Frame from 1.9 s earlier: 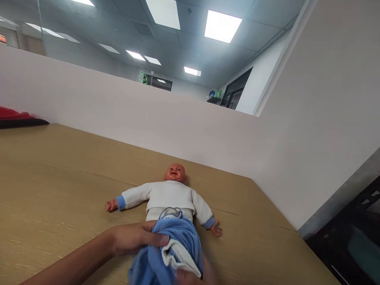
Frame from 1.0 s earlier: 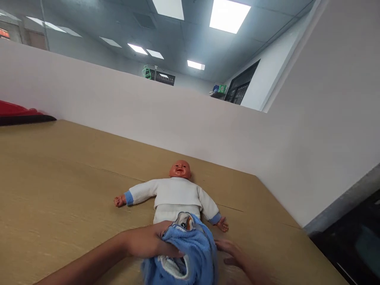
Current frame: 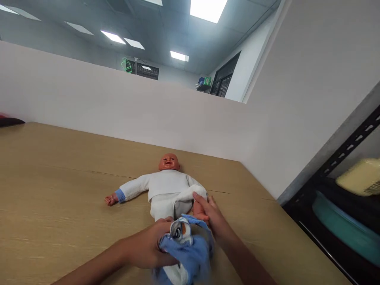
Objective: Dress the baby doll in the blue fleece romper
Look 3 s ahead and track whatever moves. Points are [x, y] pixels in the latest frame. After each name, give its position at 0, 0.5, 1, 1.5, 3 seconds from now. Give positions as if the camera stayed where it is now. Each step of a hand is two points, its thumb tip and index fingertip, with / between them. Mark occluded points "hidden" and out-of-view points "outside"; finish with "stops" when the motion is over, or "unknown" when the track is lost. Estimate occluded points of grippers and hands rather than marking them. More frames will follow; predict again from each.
blue fleece romper: [185, 249] [180, 234] [180, 229] stops
left hand: [183, 264]/[182, 251] [184, 246]/[174, 199] [183, 240]/[179, 202] [190, 230]/[176, 201] [184, 222]/[183, 204]
right hand: [193, 193]/[199, 202] [201, 212]/[190, 208] [176, 255]/[192, 215] [189, 247]/[188, 231] [201, 227]/[194, 213]

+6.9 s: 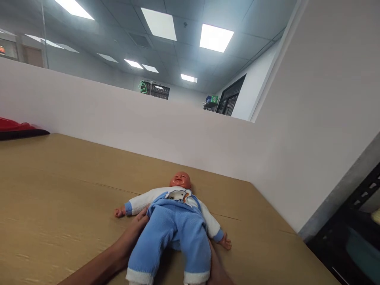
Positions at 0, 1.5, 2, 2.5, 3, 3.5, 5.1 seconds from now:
baby doll in white shirt: [177, 204] [175, 208] [171, 208] [167, 208] [168, 205] [161, 203] [157, 206]
blue fleece romper: [176, 226] [174, 231] [171, 231] [163, 230] [171, 227] [165, 225] [138, 225]
left hand: [160, 215]/[162, 209] [163, 223]/[164, 216] [153, 213]/[163, 209] [146, 204]/[148, 198] [149, 202]/[150, 204] [142, 201]/[143, 199] [152, 181]/[148, 183]

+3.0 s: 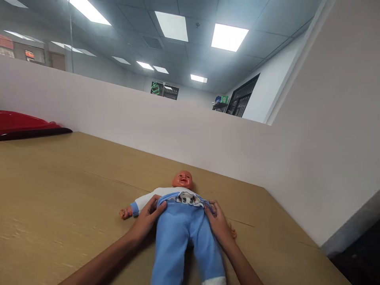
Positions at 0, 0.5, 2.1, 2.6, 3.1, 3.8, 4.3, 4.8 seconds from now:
baby doll in white shirt: [184, 206] [177, 204] [172, 206] [174, 212] [170, 213] [168, 216] stops
blue fleece romper: [187, 228] [181, 226] [155, 223] [154, 230] [152, 233] stops
left hand: [167, 202]/[166, 204] [160, 200]/[160, 199] [168, 181]/[163, 183] [146, 195]/[144, 192] [147, 188]/[155, 187] [140, 189]/[142, 187] [140, 193]/[142, 191] [157, 191]/[165, 185]
right hand: [204, 204]/[205, 205] [162, 200]/[156, 192] [170, 178]/[164, 185] [179, 183]/[179, 188] [164, 186]/[168, 187] [179, 186]/[175, 188] [214, 282]/[207, 247] [227, 256]/[232, 238]

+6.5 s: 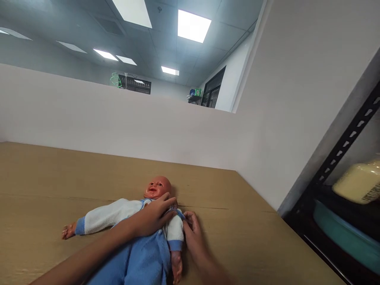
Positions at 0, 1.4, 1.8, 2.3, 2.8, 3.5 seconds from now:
baby doll in white shirt: [148, 234] [154, 230] [149, 228] [152, 228] stops
blue fleece romper: [141, 257] [147, 255] [142, 253] [148, 252] stops
left hand: [176, 212]/[174, 214] [159, 205]/[161, 202] [127, 225]/[129, 227] [123, 223]/[120, 234] [127, 232]/[125, 239] [131, 227]/[130, 236]
right hand: [180, 218]/[181, 217] [191, 235]/[184, 223] [172, 231]/[174, 234] [183, 226]/[178, 231] [187, 222]/[183, 222] [177, 228]/[179, 236]

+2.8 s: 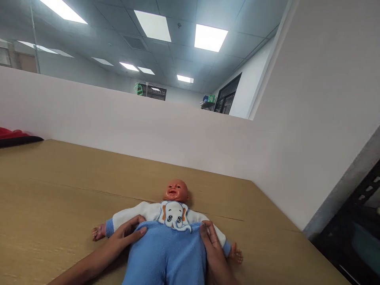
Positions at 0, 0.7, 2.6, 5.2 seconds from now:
baby doll in white shirt: [171, 227] [170, 228] [143, 207] [148, 209]
blue fleece romper: [167, 252] [167, 253] [118, 231] [129, 232]
left hand: [147, 227]/[144, 234] [151, 223]/[148, 232] [152, 168]/[153, 169] [155, 171]/[155, 172]
right hand: [202, 227]/[197, 227] [192, 231]/[193, 241] [139, 231]/[143, 219] [154, 235]/[151, 216]

